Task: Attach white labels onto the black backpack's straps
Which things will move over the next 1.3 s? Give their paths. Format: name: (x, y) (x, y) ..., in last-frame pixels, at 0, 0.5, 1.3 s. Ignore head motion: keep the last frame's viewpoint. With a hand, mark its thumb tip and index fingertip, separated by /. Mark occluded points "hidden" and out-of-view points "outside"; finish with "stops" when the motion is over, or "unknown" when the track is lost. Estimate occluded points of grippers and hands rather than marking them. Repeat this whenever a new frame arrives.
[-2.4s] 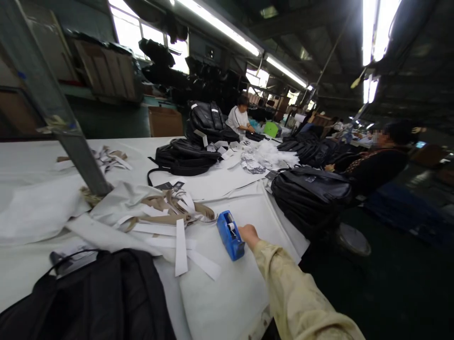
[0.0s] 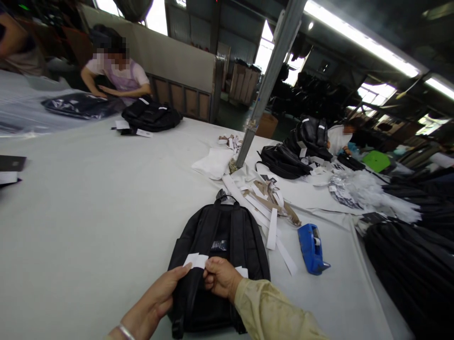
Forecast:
white paper label: (196, 261) (195, 263) (205, 273)
left hand: (196, 267)/(197, 275) (200, 263)/(201, 272) (197, 304)/(185, 315)
right hand: (202, 263)/(209, 269) (196, 255)/(201, 268) (255, 268)/(256, 250)

